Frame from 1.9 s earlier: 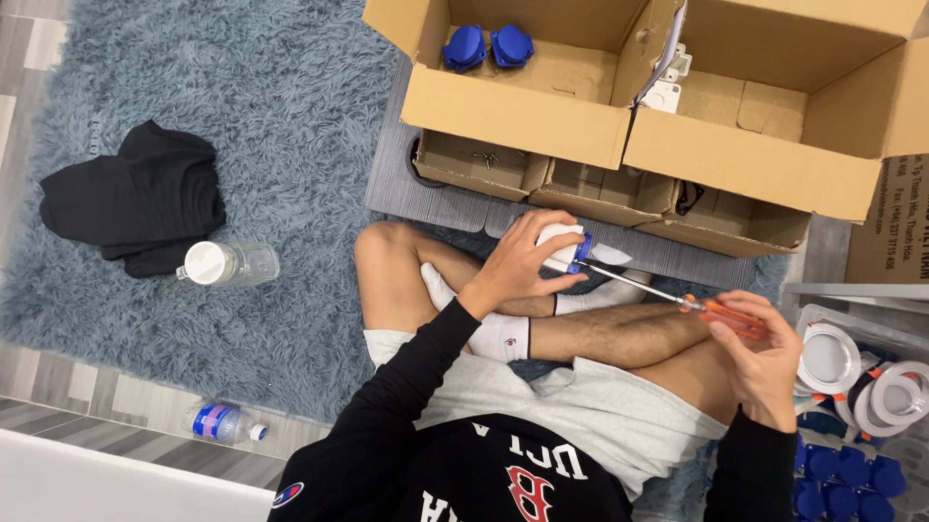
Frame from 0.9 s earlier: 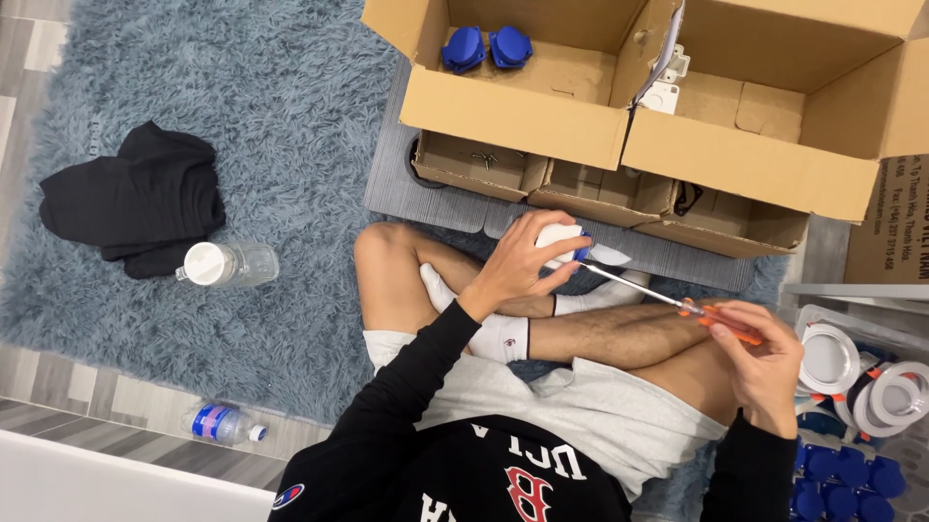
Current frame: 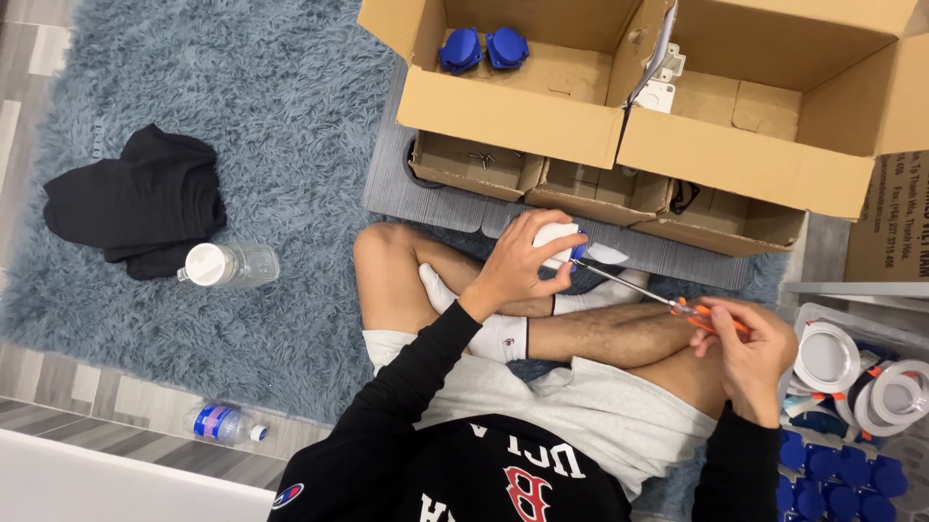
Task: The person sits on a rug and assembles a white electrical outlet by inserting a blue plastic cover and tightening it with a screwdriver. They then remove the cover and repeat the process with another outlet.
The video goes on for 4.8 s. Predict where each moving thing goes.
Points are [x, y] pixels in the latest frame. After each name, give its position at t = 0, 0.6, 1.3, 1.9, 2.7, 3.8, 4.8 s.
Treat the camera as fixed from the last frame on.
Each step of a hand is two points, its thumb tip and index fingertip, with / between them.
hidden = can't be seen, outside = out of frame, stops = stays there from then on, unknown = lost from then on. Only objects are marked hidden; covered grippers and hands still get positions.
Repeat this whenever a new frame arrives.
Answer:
orange-handled screwdriver: [674, 304] [681, 302] [693, 300] [702, 293] [684, 306] [669, 306] [664, 300]
left hand: [566, 265]/[582, 238] [572, 256]/[585, 236] [507, 163]/[497, 168] [579, 276]/[575, 217] [562, 257]/[567, 241] [561, 260]/[581, 245] [561, 264]/[578, 248]
right hand: [715, 311]/[705, 301] [716, 327]/[720, 313] [738, 329]/[739, 313] [753, 325]/[758, 312] [741, 326]/[746, 319] [714, 323]/[715, 312] [698, 325]/[710, 301]

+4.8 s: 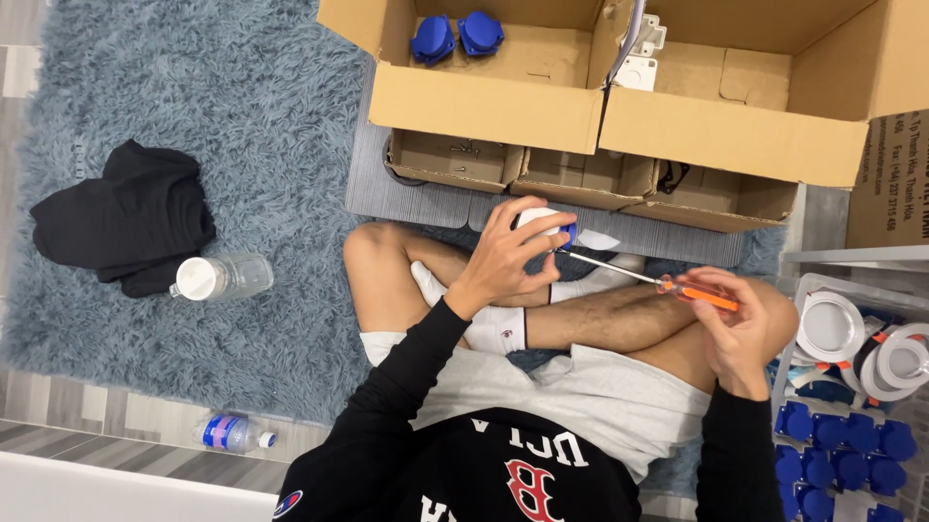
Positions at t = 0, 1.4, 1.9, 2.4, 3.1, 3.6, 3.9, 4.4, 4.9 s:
orange-handled screwdriver: [658, 283] [660, 281] [659, 280] [658, 283] [663, 285] [669, 286] [673, 285] [687, 289] [706, 290]
left hand: [550, 254]/[566, 238] [552, 253]/[565, 241] [552, 253]/[563, 243] [553, 254]/[562, 243] [551, 252]/[562, 240] [553, 250]/[561, 240] [563, 248]/[560, 242] [563, 248]/[571, 242] [484, 164]/[485, 148]
right hand: [694, 305]/[704, 281] [706, 287]/[700, 276] [697, 293]/[704, 274] [701, 297]/[703, 281] [699, 306]/[704, 292] [706, 301]/[707, 291] [702, 310]/[710, 296] [720, 313]/[727, 301] [747, 323]/[749, 308]

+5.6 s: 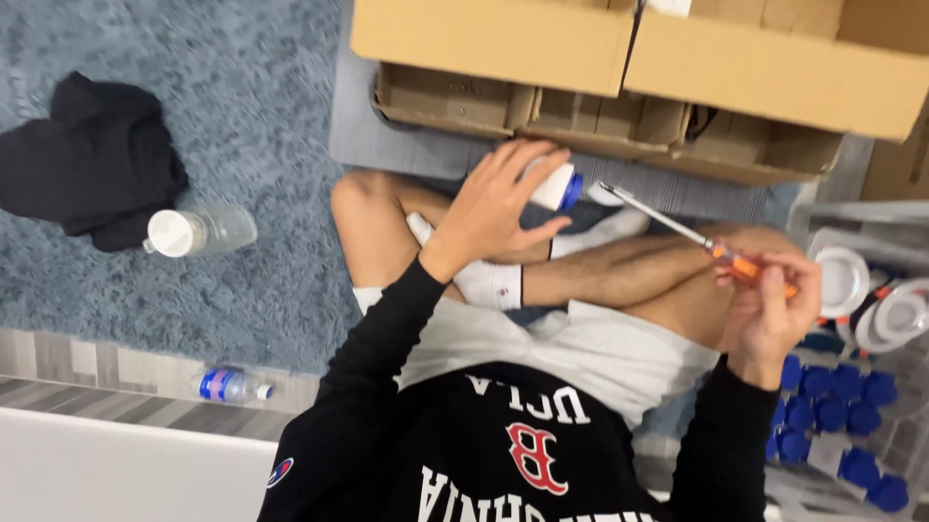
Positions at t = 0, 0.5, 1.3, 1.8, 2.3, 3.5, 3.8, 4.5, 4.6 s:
orange-handled screwdriver: [705, 242] [697, 256] [684, 248] [667, 237] [664, 236] [664, 231] [663, 236] [675, 236] [677, 237]
left hand: [567, 218]/[564, 149] [559, 212]/[567, 183] [563, 215]/[576, 194] [553, 213]/[567, 192] stops
right hand: [773, 267]/[775, 260] [772, 276]/[777, 269] [756, 254]/[749, 251] [708, 263]/[719, 245] [708, 254]/[716, 233] [707, 251]/[718, 224] [711, 236]/[699, 232] [720, 244]/[714, 234] [724, 245]/[716, 234]

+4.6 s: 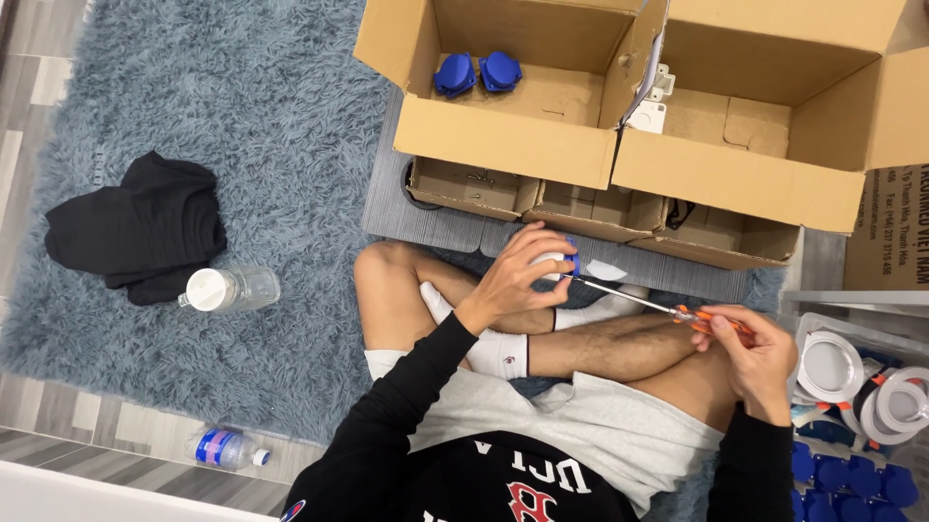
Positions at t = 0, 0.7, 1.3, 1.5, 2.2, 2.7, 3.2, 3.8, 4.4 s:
orange-handled screwdriver: [671, 312] [687, 322] [684, 330] [666, 333] [598, 317] [602, 318] [605, 311] hidden hidden
blue socket cover with black core: [572, 262] [573, 249] [571, 255] [571, 255] [570, 256] [561, 257] [562, 255] [579, 307] [595, 321]
white outlet housing: [549, 265] [548, 242] [545, 251] [545, 251] [556, 254] hidden hidden [550, 246] [550, 246]
left hand: [566, 280]/[570, 270] [572, 274]/[577, 263] [504, 194]/[494, 197] [542, 232]/[530, 229] [570, 277]/[589, 243] [572, 283]/[589, 245] [576, 282]/[588, 252] [597, 349]/[591, 313] [602, 359]/[595, 326]
right hand: [713, 320]/[705, 310] [733, 334]/[726, 323] [727, 341]/[718, 326] [709, 343]/[699, 328] [607, 332]/[600, 323] [606, 334]/[604, 322] [614, 328]/[617, 317] [628, 315]/[621, 293] [619, 314]/[616, 304]

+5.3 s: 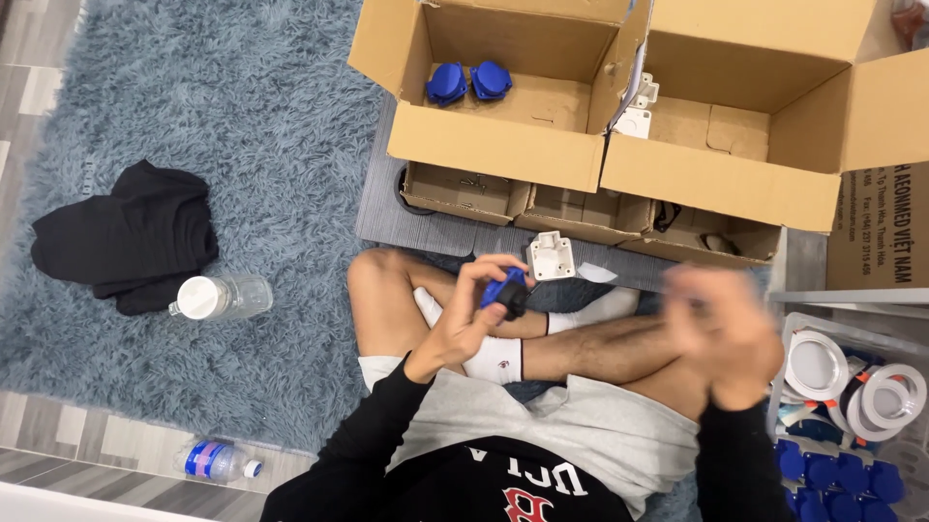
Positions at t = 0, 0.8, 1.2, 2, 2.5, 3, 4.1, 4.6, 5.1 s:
orange-handled screwdriver: hidden [517, 272] [539, 286] [587, 317] [588, 320] [591, 314] [594, 307] [594, 319] [594, 331]
blue socket cover with black core: [505, 294] [466, 324] [453, 319] [465, 277] [486, 266] [493, 269] [500, 279] [496, 279] [507, 284]
left hand: [503, 306]/[505, 278] [444, 312]/[476, 304] [430, 304]/[459, 301] [454, 267]/[469, 239] [469, 246]/[495, 243] [492, 253]/[511, 253] [513, 259]/[524, 275] [503, 251]/[521, 268] [513, 253]/[530, 276]
right hand: [680, 296]/[678, 271] [582, 253]/[593, 249] [588, 272]/[587, 267] [607, 344]/[592, 311] [616, 342]/[604, 323] [624, 335]/[608, 315] [625, 323]/[606, 310] [620, 336]/[604, 321] [632, 349]/[606, 339]

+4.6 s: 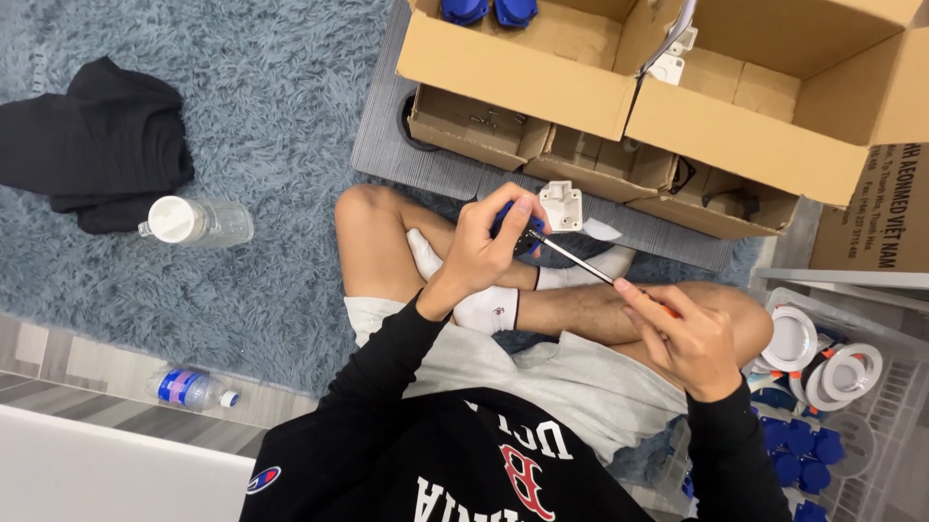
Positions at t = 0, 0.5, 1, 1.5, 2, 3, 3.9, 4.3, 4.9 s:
orange-handled screwdriver: [613, 283] [609, 295] [603, 307] [608, 294] [609, 292] [581, 291] [580, 272] [582, 274] [588, 276]
blue socket cover with black core: [518, 232] [527, 238] [528, 237] [530, 228] [529, 230] [520, 223] [510, 198] [511, 198] [513, 206]
left hand: [528, 201]/[545, 222] [536, 204]/[550, 232] [542, 211]/[554, 236] [539, 198]/[555, 223] [541, 197]/[553, 226] [527, 191]/[542, 215] [510, 165]/[533, 189] [509, 165]/[529, 189] [513, 174]/[534, 198]
right hand: [631, 302]/[618, 285] [639, 315]/[615, 304] [615, 335]/[608, 308] [616, 320]/[609, 299] [636, 312]/[616, 300] [588, 320]/[581, 296] [591, 298]/[586, 275] [592, 296]/[588, 274] [598, 294]/[593, 274]

